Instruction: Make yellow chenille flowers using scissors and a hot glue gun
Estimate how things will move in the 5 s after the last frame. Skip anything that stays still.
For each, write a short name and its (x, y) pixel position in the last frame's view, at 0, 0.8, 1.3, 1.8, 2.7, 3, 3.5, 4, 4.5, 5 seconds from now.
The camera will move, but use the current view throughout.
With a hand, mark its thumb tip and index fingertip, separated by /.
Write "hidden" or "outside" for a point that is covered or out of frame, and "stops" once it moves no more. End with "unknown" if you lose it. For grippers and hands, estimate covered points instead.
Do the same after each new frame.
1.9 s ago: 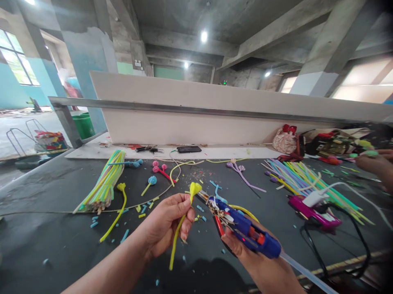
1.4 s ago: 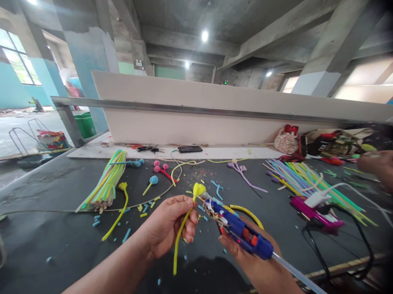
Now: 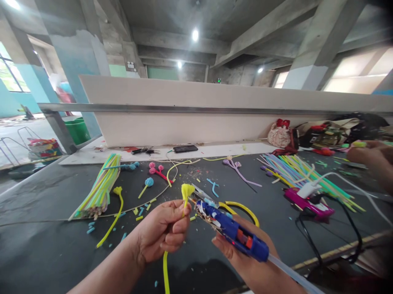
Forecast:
yellow chenille flower with stem: (185, 204) (186, 204) (195, 209) (202, 209) (199, 208) (202, 209) (202, 215) (204, 217) (200, 217) (197, 215)
blue hot glue gun: (233, 230) (247, 192) (233, 202) (245, 207) stops
left hand: (188, 208)/(184, 212) (186, 200)/(184, 215) (195, 212)/(187, 219) (202, 213)/(192, 222) (200, 213)/(192, 222) (197, 216)/(192, 221) (198, 222)/(198, 221) (198, 225)/(199, 227) (198, 223)/(196, 223) (195, 209)/(191, 215)
right hand: (214, 234)/(220, 236) (248, 201)/(247, 194) (245, 211)/(234, 197) (206, 219)/(203, 212) (202, 217)/(206, 182) (211, 212)/(210, 185) (206, 217)/(201, 206) (204, 217)/(199, 209) (203, 212)/(199, 206) (209, 217)/(204, 199)

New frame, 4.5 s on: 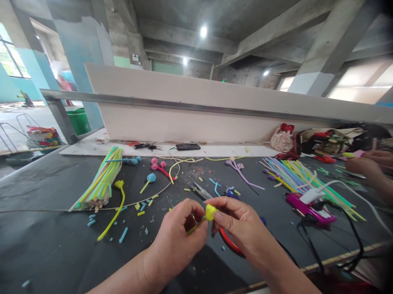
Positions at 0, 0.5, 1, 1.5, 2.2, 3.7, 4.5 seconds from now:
yellow chenille flower with stem: (207, 216) (205, 214) (206, 212) (206, 212) (205, 223) (205, 214) (203, 209)
left hand: (205, 222)/(203, 223) (203, 208)/(198, 214) (210, 213)/(201, 212) (209, 215)/(201, 208) (203, 215)/(207, 225) (206, 215)/(206, 229) (208, 218)/(204, 223)
right hand: (212, 212)/(206, 205) (218, 218)/(214, 199) (214, 213)/(208, 203) (213, 214)/(208, 201) (214, 224)/(206, 210) (214, 213)/(205, 204) (220, 213)/(214, 198)

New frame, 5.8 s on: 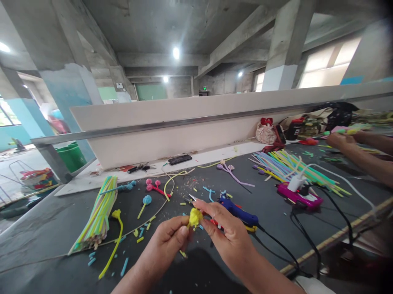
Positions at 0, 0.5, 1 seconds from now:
left hand: (189, 227)/(191, 243) (188, 223)/(189, 233) (187, 226)/(192, 231)

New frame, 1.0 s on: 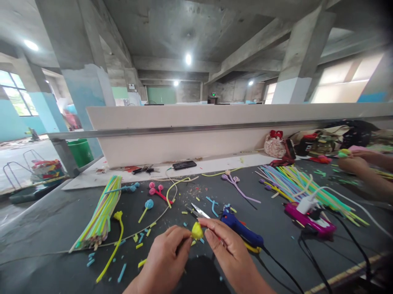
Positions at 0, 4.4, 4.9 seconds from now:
yellow chenille flower with stem: (195, 233) hidden (140, 206)
left hand: (188, 239)/(193, 245) (142, 204)/(145, 203) (140, 210)/(139, 212)

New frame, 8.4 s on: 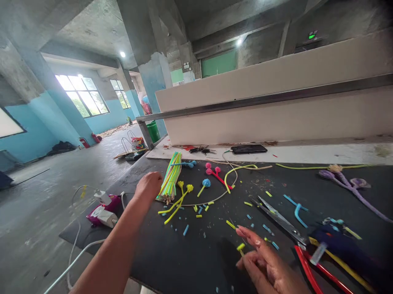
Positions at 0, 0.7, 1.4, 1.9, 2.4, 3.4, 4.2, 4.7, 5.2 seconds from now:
blue hot glue gun: (347, 251) (347, 251) (347, 251) (347, 251) (347, 251) (347, 251) (347, 251) (347, 251) (339, 244)
long yellow chenille stem: hidden hidden hidden (147, 260) (201, 251) (248, 249) (248, 249) (236, 258) (170, 240)
left hand: (162, 181)/(163, 184) (159, 195)/(159, 199) (156, 197)/(159, 199) unknown

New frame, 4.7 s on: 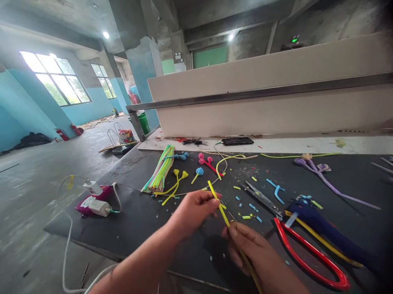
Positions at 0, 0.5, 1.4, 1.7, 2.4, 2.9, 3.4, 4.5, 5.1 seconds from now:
blue hot glue gun: (322, 228) (309, 214) (314, 222) (316, 222) (306, 195) stops
scissors with red and yellow handles: (290, 225) (290, 225) (290, 225) (290, 225) (290, 225) (281, 227) (285, 234) hidden hidden
long yellow chenille stem: (230, 229) (170, 220) (177, 208) (179, 209) (179, 208) (188, 204) (162, 231) (165, 237) (170, 238)
left hand: (221, 200)/(223, 206) (194, 184)/(195, 188) (201, 185)/(200, 191) (200, 187)/(200, 192) (200, 188)/(200, 193) (207, 199)/(204, 201) (199, 219)/(202, 225) (205, 217)/(204, 224) (211, 216)/(210, 224)
right hand: (227, 225)/(223, 240) (286, 216)/(284, 219) (325, 253)/(323, 229) (321, 244)/(321, 225) (329, 208)/(326, 196) (301, 242)/(287, 222) (283, 234)/(278, 217) unknown

